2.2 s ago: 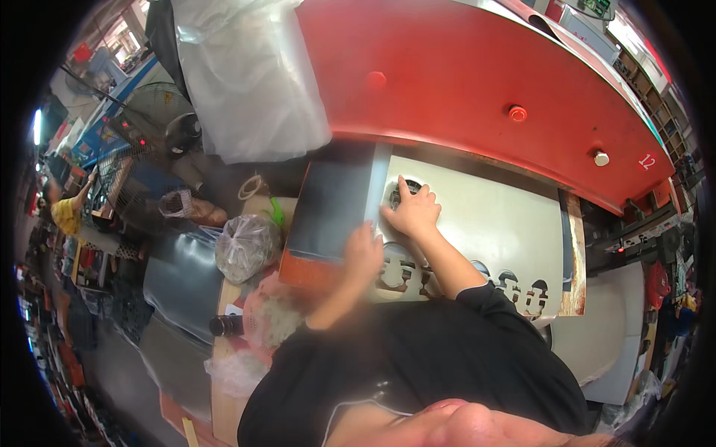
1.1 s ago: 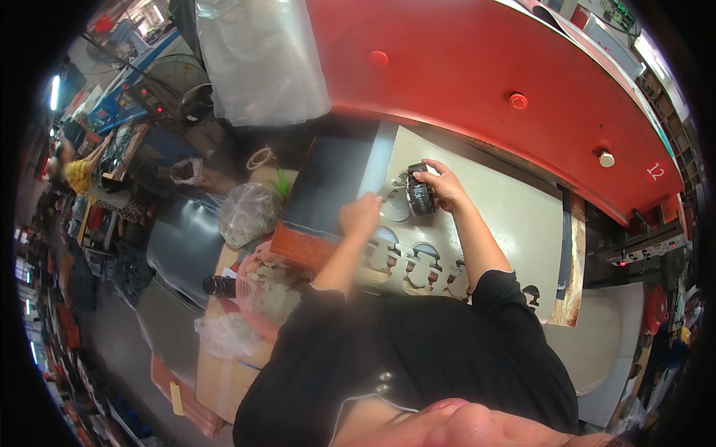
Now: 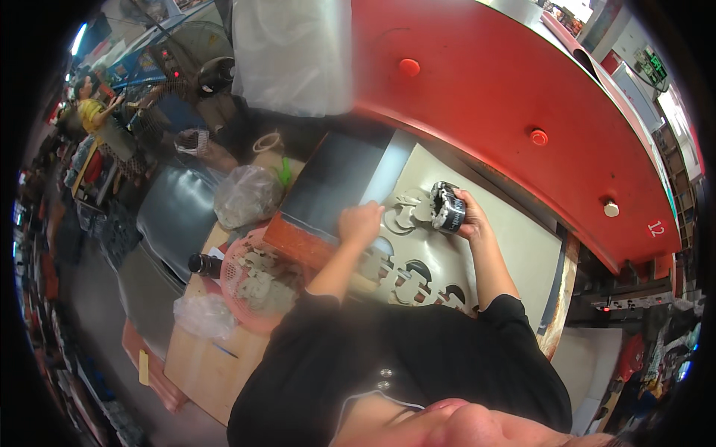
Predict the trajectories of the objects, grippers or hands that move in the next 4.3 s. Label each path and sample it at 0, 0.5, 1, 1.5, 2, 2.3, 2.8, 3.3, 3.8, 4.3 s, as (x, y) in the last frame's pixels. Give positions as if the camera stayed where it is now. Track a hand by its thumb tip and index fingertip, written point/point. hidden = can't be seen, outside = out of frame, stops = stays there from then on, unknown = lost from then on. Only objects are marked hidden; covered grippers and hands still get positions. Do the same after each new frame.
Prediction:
black metal cutting die: (447, 208) (553, 248) (553, 306) stops
beige sheet with cut-out holes: (461, 246) (464, 255) (460, 256) (467, 247) (469, 249) (470, 250) (475, 249) (475, 251) (470, 258) (457, 255)
beige cut-out piece: (405, 212) (405, 212) (405, 212) (403, 224) (408, 229) (421, 222) (422, 222) (426, 217) (450, 212) (417, 218)
left hand: (382, 209)/(373, 215) (375, 208)/(367, 213) (376, 208)/(366, 213) (390, 218)/(389, 224) (393, 229)/(404, 222) (403, 224)/(409, 208) (406, 225)/(413, 210) (405, 224)/(408, 206) (389, 236)/(389, 217) (329, 202)/(334, 207)
right hand: (450, 191)/(440, 186) (560, 237)/(558, 229) (549, 287)/(567, 279) (403, 216)/(411, 199) (420, 214)/(415, 214) (444, 207)/(440, 207) (440, 201)/(436, 203) (438, 208)/(440, 204) (453, 207)/(453, 205) (424, 209)/(422, 199)

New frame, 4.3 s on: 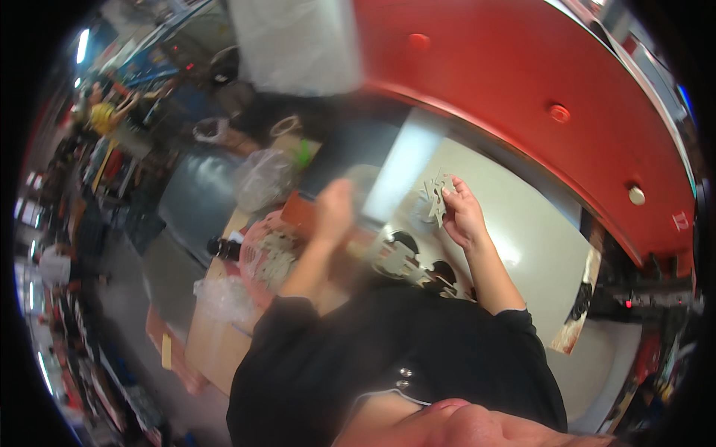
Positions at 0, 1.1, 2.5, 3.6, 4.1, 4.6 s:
beige sheet with cut-out holes: (481, 237) (481, 237) (542, 324) outside (538, 264) (500, 248)
left hand: (346, 182)/(352, 187) (313, 236)/(297, 225) (420, 252)/(450, 215) outside (636, 206)/(650, 180) (398, 230)/(380, 216)
right hand: (446, 189)/(444, 178) (522, 247)/(535, 235) (462, 345)/(462, 321) outside (580, 346)/(572, 346) (569, 295)/(565, 297)

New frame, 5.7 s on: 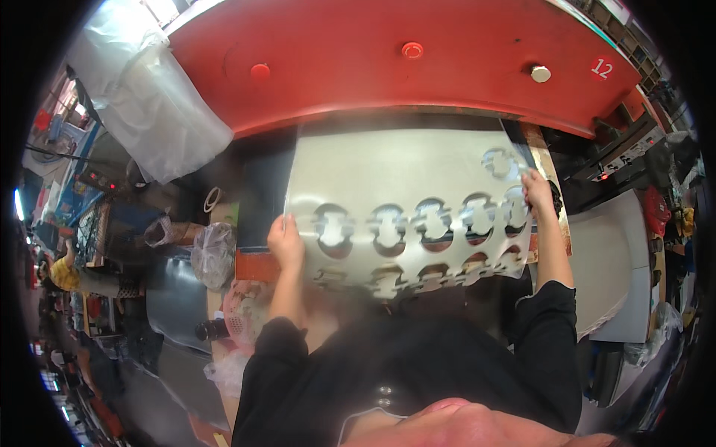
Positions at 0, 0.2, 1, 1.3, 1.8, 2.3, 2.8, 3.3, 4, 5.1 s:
beige sheet with cut-out holes: (408, 207) (413, 202) (389, 208) (365, 203) stops
clear plastic bag: hidden hidden hidden hidden (143, 90) (126, 112) (250, 340) (263, 327) (229, 335) (231, 336)
left hand: (290, 216)/(291, 215) (306, 213)/(298, 216) (320, 255)/(293, 242) (317, 330)/(303, 324) (295, 325)/(287, 320) (276, 324)/(268, 320) (237, 319)/(233, 311) (223, 335)/(214, 330) (243, 345)/(232, 335) (251, 350)/(245, 347)
right hand: (520, 176)/(517, 174) (518, 178)/(519, 184) (405, 208)/(403, 194) (312, 181)/(307, 168) (152, 31)/(155, 29) (172, 134)/(175, 129) (260, 306)/(253, 312) (262, 258)/(254, 270) (219, 313)/(217, 312) (253, 336)/(252, 326)

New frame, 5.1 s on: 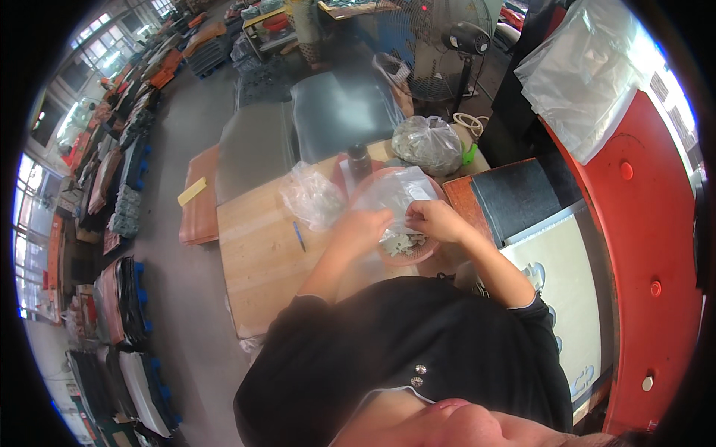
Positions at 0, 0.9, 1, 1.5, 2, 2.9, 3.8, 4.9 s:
pink plastic basket: (403, 218) (403, 218) (403, 218) (403, 218) (403, 218) (403, 218) (404, 227) (358, 260)
clear plastic bag: (394, 199) (377, 197) (379, 200) (390, 228) (385, 241) (385, 217) (301, 277) (297, 252)
pile of beige cut pieces: (403, 238) (403, 238) (403, 238) (403, 238) (403, 238) (403, 238) (390, 221) (340, 260)
left hand: (387, 227)/(387, 218) (380, 213)/(384, 211) (363, 214)/(367, 207) (329, 244)/(329, 244) (376, 222)/(368, 203) (353, 249)/(352, 241) (296, 308)/(298, 304) (311, 278)/(308, 267)
right hand: (406, 226)/(411, 219) (397, 227)/(409, 226) (413, 214)/(420, 217) (449, 194)/(433, 199) (403, 211)/(397, 224) (420, 247)/(420, 242) (428, 195)/(435, 193) (362, 208)/(360, 184)

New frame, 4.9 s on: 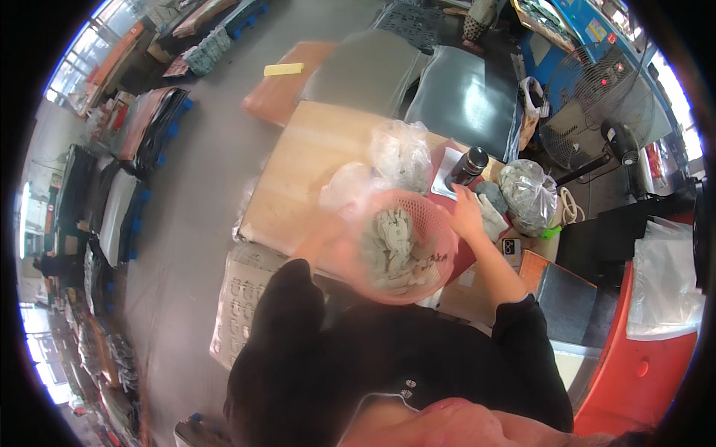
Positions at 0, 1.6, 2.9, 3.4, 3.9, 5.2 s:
pink plastic basket: (401, 247) (404, 255) (397, 259) (404, 220) (423, 215) (460, 241)
clear plastic bag: (349, 196) (402, 211) (389, 219) (337, 211) (337, 206) (336, 190)
pile of beige cut pieces: (397, 249) (405, 241) (402, 221) hidden hidden (350, 202)
left hand: (345, 228)/(349, 215) (353, 219)/(359, 225) (345, 210)/(357, 212) (339, 200)/(349, 203) (337, 194)/(341, 203) (299, 144)/(298, 133)
right hand: (441, 208)/(456, 186) (451, 217)/(447, 212) (457, 263)/(454, 234) (460, 234)/(457, 231) (470, 237)/(462, 230) (461, 289)/(471, 289)

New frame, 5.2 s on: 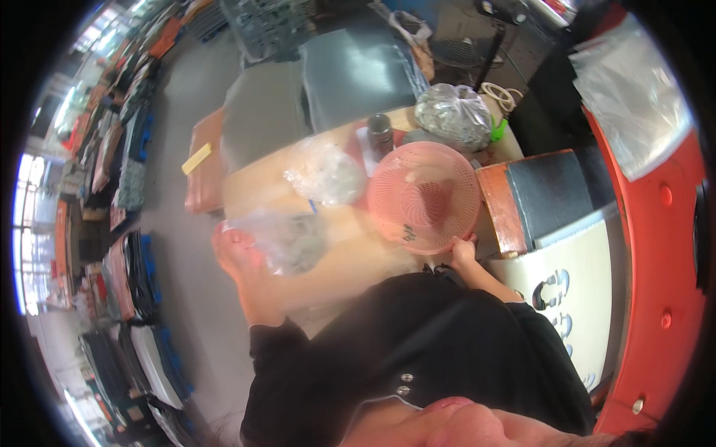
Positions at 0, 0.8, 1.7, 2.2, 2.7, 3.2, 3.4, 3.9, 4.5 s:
black metal cutting die: hidden (572, 430) (547, 426) (586, 278) (575, 257) (573, 259) (573, 259) (573, 259) (578, 247)
beige sheet with cut-out holes: (565, 291) (565, 291) (568, 339) (556, 331) (548, 327) stops
pink plastic basket: (424, 198) (439, 192) stops
clear plastic bag: (280, 242) (288, 207) stops
left hand: (229, 228)/(224, 219) (374, 196)/(370, 176) (524, 242)/(515, 233) (529, 257)/(519, 246) (531, 263)/(521, 254) (519, 271)/(530, 247) (518, 269)/(529, 248) (537, 264)/(546, 245) (571, 244)/(576, 231)
right hand: (454, 237)/(464, 230) (505, 288)/(504, 274) (551, 419)/(557, 431) (580, 284)/(605, 288) (582, 253)/(601, 255) (557, 321)/(577, 326) (524, 343)/(541, 348) (589, 280)/(606, 291) (584, 252)/(607, 267)

